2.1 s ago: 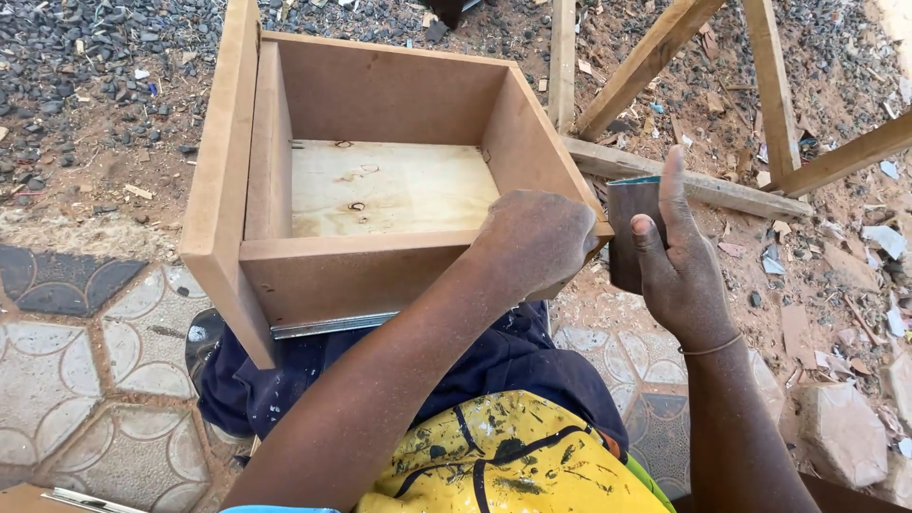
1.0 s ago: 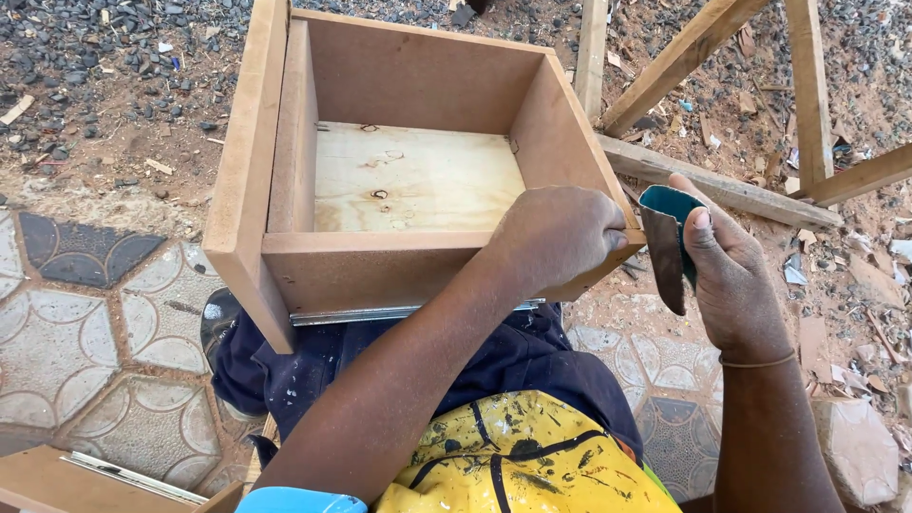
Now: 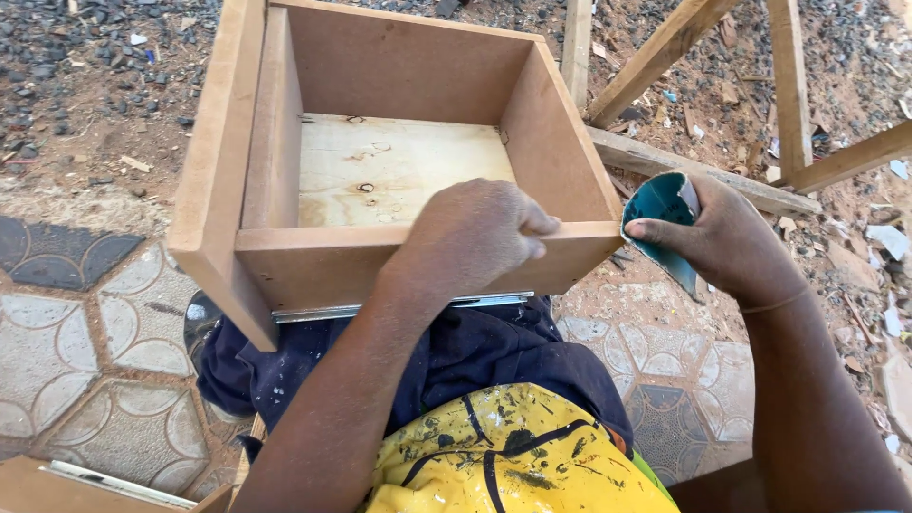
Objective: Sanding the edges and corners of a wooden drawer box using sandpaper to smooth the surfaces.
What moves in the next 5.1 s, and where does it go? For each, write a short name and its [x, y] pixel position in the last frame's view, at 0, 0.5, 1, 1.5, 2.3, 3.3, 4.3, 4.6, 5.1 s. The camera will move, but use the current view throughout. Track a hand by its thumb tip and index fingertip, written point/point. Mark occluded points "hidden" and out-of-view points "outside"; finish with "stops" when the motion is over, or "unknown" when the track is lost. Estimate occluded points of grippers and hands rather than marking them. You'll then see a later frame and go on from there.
wooden drawer with plywood bottom: [396, 160] [383, 166] [381, 166] [379, 163] [383, 176] [374, 174] stops
teal-backed sandpaper sheet: [661, 221] [635, 203] [592, 202] [554, 221] [589, 231] [595, 204] [502, 204] [575, 202] [571, 195]
left hand: [539, 246]/[552, 224] [523, 260]/[496, 248] [520, 257]/[497, 246] [517, 258]/[499, 248] [507, 260]/[497, 183] [470, 275]/[432, 267] [442, 273]/[433, 263] [467, 276]/[430, 260] [469, 267]/[432, 252]
right hand: [634, 235]/[662, 216] [609, 226]/[636, 181] [566, 232]/[583, 191] [527, 235]/[544, 204] [586, 241]/[588, 196] [601, 200]/[600, 169] [500, 167]/[514, 171] [577, 155]/[597, 176] [575, 148]/[596, 168]

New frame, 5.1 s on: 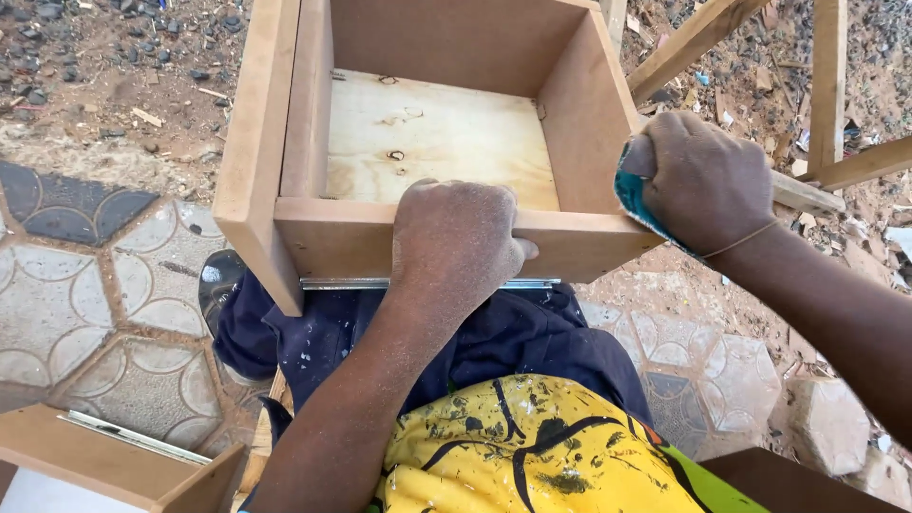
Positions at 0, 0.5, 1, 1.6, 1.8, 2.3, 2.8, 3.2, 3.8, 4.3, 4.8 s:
wooden drawer with plywood bottom: [432, 140] [427, 146] [429, 146] [440, 156] [440, 150] [458, 147] [462, 139] [454, 144] [452, 154] [442, 142] [440, 151]
teal-backed sandpaper sheet: [636, 181] [570, 186] [524, 187] [511, 182] [586, 181] [507, 228] [690, 187] [716, 195] [722, 200] [640, 197] [647, 187]
left hand: [527, 249]/[489, 231] [502, 175]/[475, 119] [481, 147]/[466, 135] [477, 152]/[467, 148] [484, 158]/[481, 171] [496, 156]/[483, 168] [571, 224]/[574, 211] [619, 253]/[634, 207] [578, 227]/[564, 227] [572, 246]/[533, 220] [565, 244]/[546, 153]
right hand: [647, 131]/[666, 154] [566, 169]/[589, 162] [517, 130]/[541, 144] [506, 126]/[525, 136] [589, 156]/[607, 152] [495, 166]/[493, 154] [689, 162]/[702, 172] [690, 178]/[702, 180] [690, 216]/[715, 178] [613, 225]/[654, 154] [623, 230]/[647, 143]

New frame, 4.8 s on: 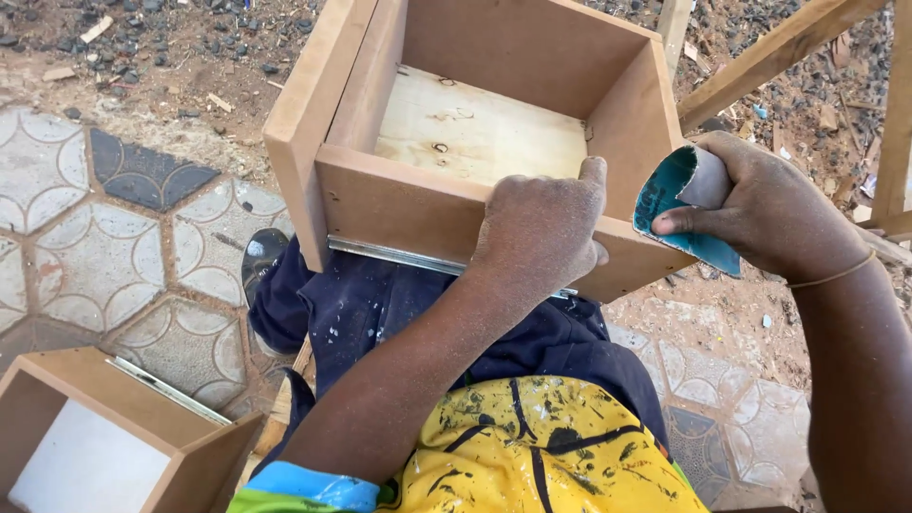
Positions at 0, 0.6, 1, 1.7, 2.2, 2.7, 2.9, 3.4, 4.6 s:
teal-backed sandpaper sheet: [684, 200] [657, 202] [661, 203] [632, 221] [514, 264] [734, 212] [724, 220] [703, 221] [748, 197]
left hand: [594, 246]/[586, 153] [594, 261]/[580, 153] [597, 264]/[576, 162] [576, 195]/[584, 145] [584, 115]/[563, 111] [604, 252]/[664, 214] [618, 252]/[650, 226] [609, 243]/[652, 213] [612, 224]/[601, 229]
right hand: [654, 239]/[688, 156] [639, 236]/[654, 180] [631, 224]/[666, 187] [605, 213]/[653, 183] [526, 250]/[533, 208] [722, 221]/[787, 205] [712, 227]/[759, 207] [709, 234]/[735, 204] [740, 232]/[742, 219]

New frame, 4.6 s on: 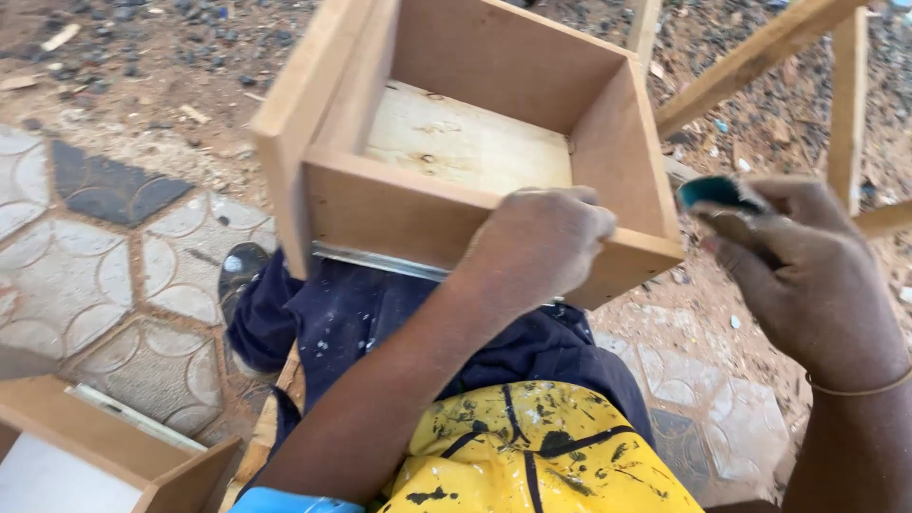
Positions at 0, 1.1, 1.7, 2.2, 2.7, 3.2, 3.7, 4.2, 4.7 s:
wooden drawer with plywood bottom: [470, 143] [461, 148] [460, 146] [461, 152] [459, 153] [461, 152] [460, 152] [459, 151] [451, 150]
teal-backed sandpaper sheet: [724, 207] [668, 260] [640, 252] [619, 248] [613, 252] [611, 250] [617, 246] [619, 243] [646, 250]
left hand: [599, 234]/[588, 239] [576, 263]/[529, 240] [574, 266]/[530, 244] [566, 262]/[532, 241] [566, 266]/[529, 246] [564, 264]/[530, 244] [562, 265]/[531, 247] [570, 267]/[532, 241] [571, 268]/[532, 250]
right hand: [718, 239]/[719, 227] [668, 287]/[641, 257] [639, 273]/[627, 251] [618, 271]/[616, 249] [619, 266]/[613, 249] [617, 267]/[608, 251] [621, 258]/[618, 248] [627, 259]/[619, 244] [652, 265]/[646, 249]

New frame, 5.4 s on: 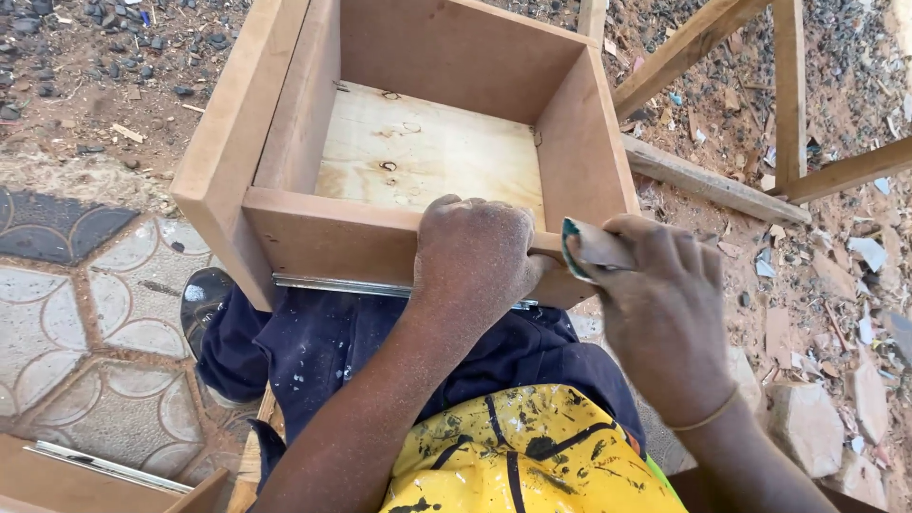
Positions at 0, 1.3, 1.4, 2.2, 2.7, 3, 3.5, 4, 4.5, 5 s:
wooden drawer with plywood bottom: [422, 152] [445, 157] [448, 153] [454, 151] [455, 159] [454, 170] [428, 158] [392, 172] [387, 176] [389, 169]
teal-backed sandpaper sheet: [591, 249] [669, 249] [666, 244] [636, 250] [566, 236] [424, 203] [566, 187] [514, 158] [343, 189] [402, 158]
left hand: [536, 259]/[509, 244] [565, 250]/[520, 232] [563, 237]/[521, 236] [499, 242]/[482, 226] [369, 106]/[370, 165] [355, 107]/[368, 132] [424, 192]/[387, 198] [329, 154]/[344, 114] [281, 147]/[333, 113] [298, 144]/[330, 108]
right hand: [597, 262]/[591, 234] [646, 280]/[651, 238] [641, 279]/[644, 235] [638, 273]/[624, 245] [543, 276]/[529, 240] [377, 254]/[347, 193] [607, 205]/[595, 194] [518, 206]/[519, 184] [340, 239]/[360, 189] [364, 223]/[394, 145]

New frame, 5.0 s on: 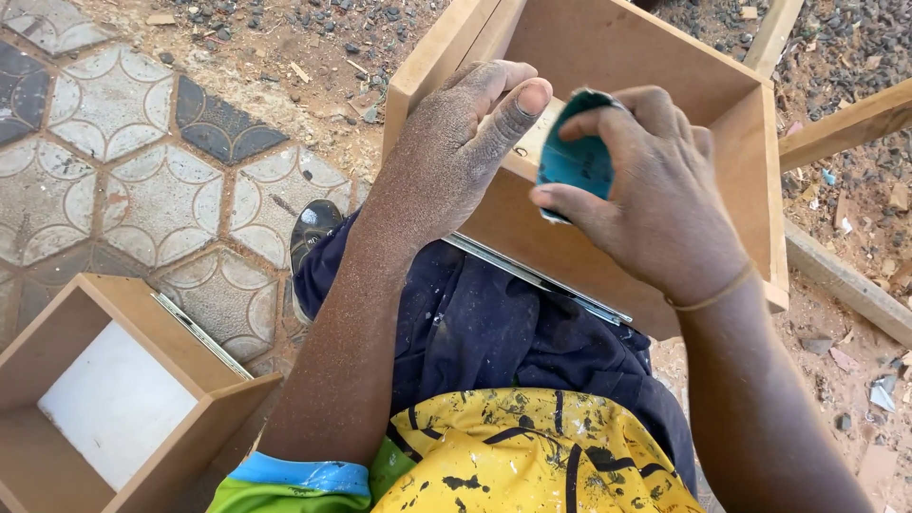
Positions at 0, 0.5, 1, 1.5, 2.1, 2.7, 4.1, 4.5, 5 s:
wooden drawer with plywood bottom: [584, 150] [585, 150] [589, 148] [587, 150] [588, 149] [591, 165] [597, 166] [590, 163] [599, 172]
teal-backed sandpaper sheet: [577, 150] [543, 168] [515, 177] [606, 277] [619, 278] [457, 191] [656, 253] [644, 247] [666, 214]
left hand: [536, 101]/[537, 88] [502, 98]/[512, 44] [503, 108]/[524, 56] [559, 137]/[530, 91] [564, 140]/[528, 127] [449, 103]/[416, 44] [429, 111]/[379, 51] [564, 229]/[595, 182] [576, 225]/[582, 143]
right hand: [523, 199]/[570, 137] [494, 189]/[543, 86] [466, 209]/[518, 93] [565, 301]/[599, 188] [580, 316]/[635, 184] [415, 225]/[465, 137] [655, 290]/[661, 287] [665, 273]/[695, 180] [639, 275]/[662, 288]

